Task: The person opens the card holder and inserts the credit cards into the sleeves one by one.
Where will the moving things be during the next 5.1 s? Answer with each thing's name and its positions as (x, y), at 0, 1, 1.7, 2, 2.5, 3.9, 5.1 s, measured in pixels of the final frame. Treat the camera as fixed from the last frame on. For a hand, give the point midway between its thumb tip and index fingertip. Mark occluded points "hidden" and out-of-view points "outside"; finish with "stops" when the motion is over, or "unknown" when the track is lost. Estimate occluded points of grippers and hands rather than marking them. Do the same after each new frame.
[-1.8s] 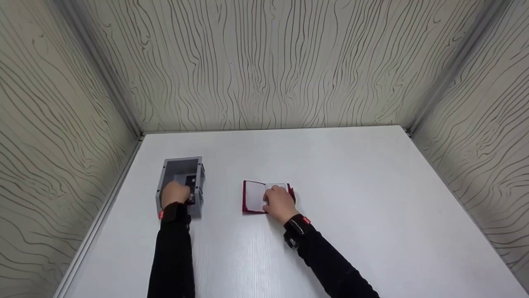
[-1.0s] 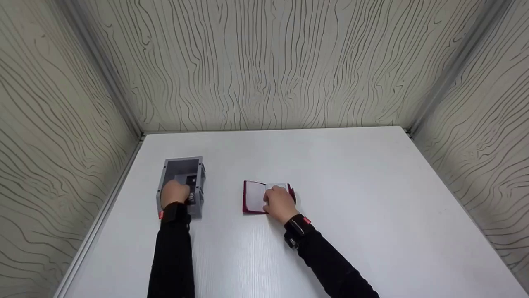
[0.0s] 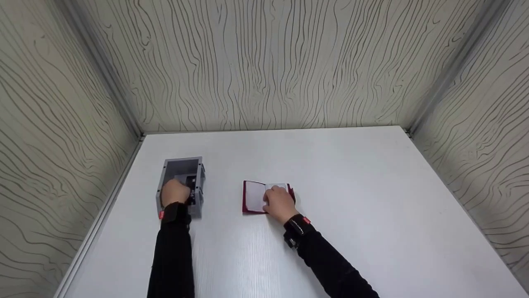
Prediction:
black VIP card: (191, 195) (182, 168) (205, 162) (217, 167) (230, 171) (257, 178) (266, 182)
left hand: (191, 198) (180, 171) (203, 164) (215, 168) (228, 172) (256, 180) (265, 185)
right hand: (272, 212) (272, 212) (272, 212) (272, 212) (272, 212) (280, 183) (280, 184)

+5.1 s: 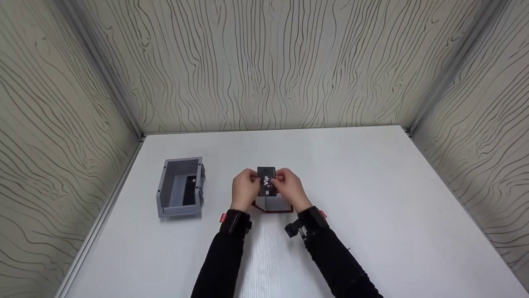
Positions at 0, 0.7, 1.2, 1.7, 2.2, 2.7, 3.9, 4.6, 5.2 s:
black VIP card: (266, 181) (274, 179) (276, 179) (275, 182) (273, 188) (272, 190) (268, 194) stops
left hand: (265, 184) (259, 186) (257, 194) (253, 198) (251, 201) (249, 203) stops
right hand: (280, 184) (287, 181) (290, 182) (288, 185) (286, 189) (285, 190) (282, 196) (281, 198) (278, 199)

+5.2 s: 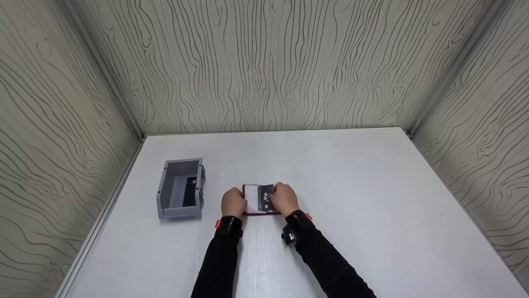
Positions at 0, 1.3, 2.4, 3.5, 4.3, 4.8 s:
right hand: (279, 201) (272, 203) (278, 195) (290, 193) (290, 197) (289, 198)

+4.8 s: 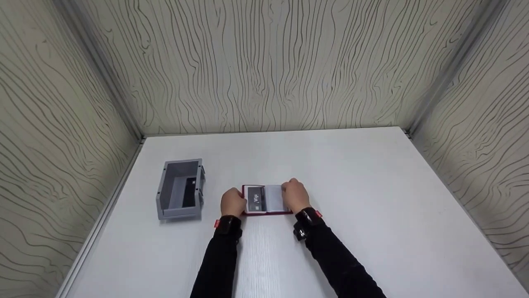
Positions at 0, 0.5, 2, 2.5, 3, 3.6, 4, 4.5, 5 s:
right hand: (289, 198) (288, 199) (276, 202) (272, 203) (269, 205) (267, 205) (267, 204) (268, 204) (270, 199)

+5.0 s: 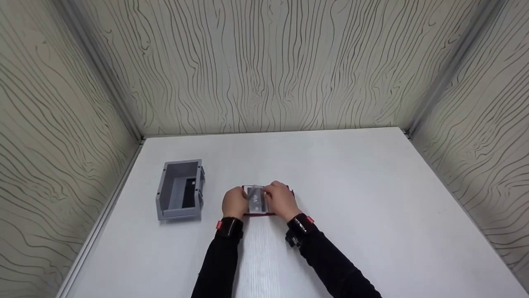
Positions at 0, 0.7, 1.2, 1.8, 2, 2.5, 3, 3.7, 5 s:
left hand: (252, 207) (251, 207) (250, 207) (247, 201) (243, 194) (221, 180) (198, 184) (194, 201) (193, 203)
right hand: (270, 199) (268, 209) stops

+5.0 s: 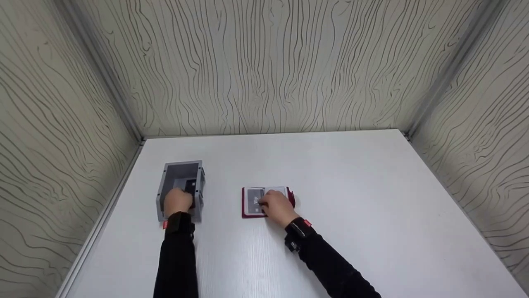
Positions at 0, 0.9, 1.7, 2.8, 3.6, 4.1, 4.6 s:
plain black card: (191, 189) (191, 190) (191, 189) (185, 173) (203, 170) (222, 174) (236, 177)
left hand: (193, 205) (193, 202) (195, 199) (184, 180) (201, 175) (220, 179) (233, 182)

